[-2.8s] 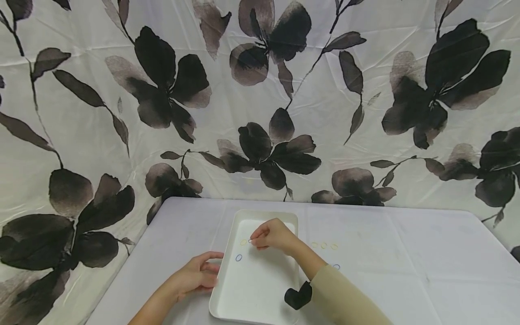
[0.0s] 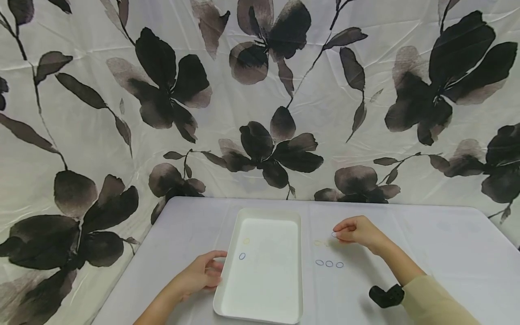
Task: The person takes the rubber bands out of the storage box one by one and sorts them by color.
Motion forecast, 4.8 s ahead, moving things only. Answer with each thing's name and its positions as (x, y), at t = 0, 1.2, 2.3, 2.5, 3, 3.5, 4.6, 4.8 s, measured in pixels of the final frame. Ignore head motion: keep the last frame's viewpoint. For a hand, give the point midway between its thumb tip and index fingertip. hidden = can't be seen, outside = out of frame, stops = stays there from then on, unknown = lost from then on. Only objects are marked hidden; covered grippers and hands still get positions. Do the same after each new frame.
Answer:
blue rubber band: (334, 235) (350, 244) (347, 245) (348, 245) (347, 244) (347, 246) (348, 248) (350, 251)
right hand: (326, 233) (342, 244) (338, 243) (338, 243) (338, 243) (339, 244) stops

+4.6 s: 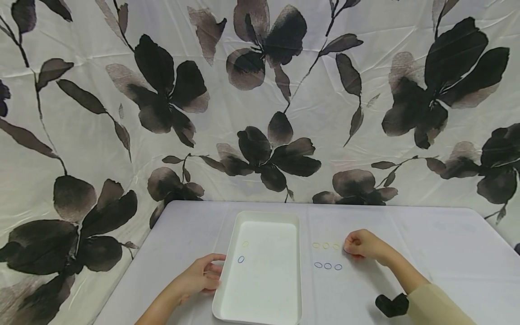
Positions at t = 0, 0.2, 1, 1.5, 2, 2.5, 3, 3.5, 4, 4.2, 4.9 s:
blue rubber band: (346, 251) (348, 255) (349, 266) stops
right hand: (336, 249) (337, 251) (339, 264) (338, 263) (336, 251) (322, 236) (302, 229) (284, 231) (262, 238) (253, 240) (239, 242)

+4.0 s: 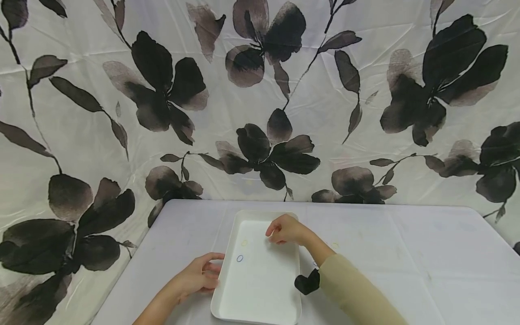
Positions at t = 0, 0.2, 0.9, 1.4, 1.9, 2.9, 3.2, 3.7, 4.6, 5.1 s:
yellow rubber band: (244, 243) (244, 243) (244, 244) (245, 247) (249, 250) (274, 245) (286, 243) (306, 240) (336, 239) (345, 244)
right hand: (261, 237) (252, 238) (238, 241) (240, 246) (245, 246) (268, 242) (280, 240) (299, 236) (329, 236) (338, 242)

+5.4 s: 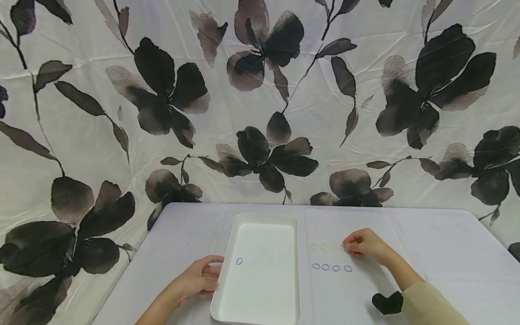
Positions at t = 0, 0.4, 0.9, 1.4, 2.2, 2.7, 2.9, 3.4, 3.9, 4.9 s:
right hand: (337, 245) (337, 245) (338, 242) (329, 231) (306, 223) (286, 226) (278, 231) (262, 243) (250, 255) (234, 258)

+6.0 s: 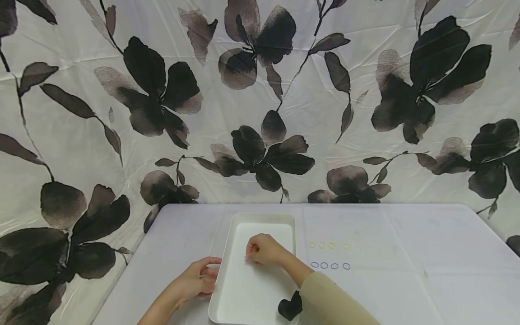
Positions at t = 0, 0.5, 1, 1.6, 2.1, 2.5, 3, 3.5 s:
blue rubber band: (246, 259) (253, 261) (265, 253) (284, 245) (302, 244) (319, 246) (338, 251) hidden
right hand: (241, 256) (248, 257) (259, 251) (277, 244) (294, 242) (310, 243) (328, 249) unknown

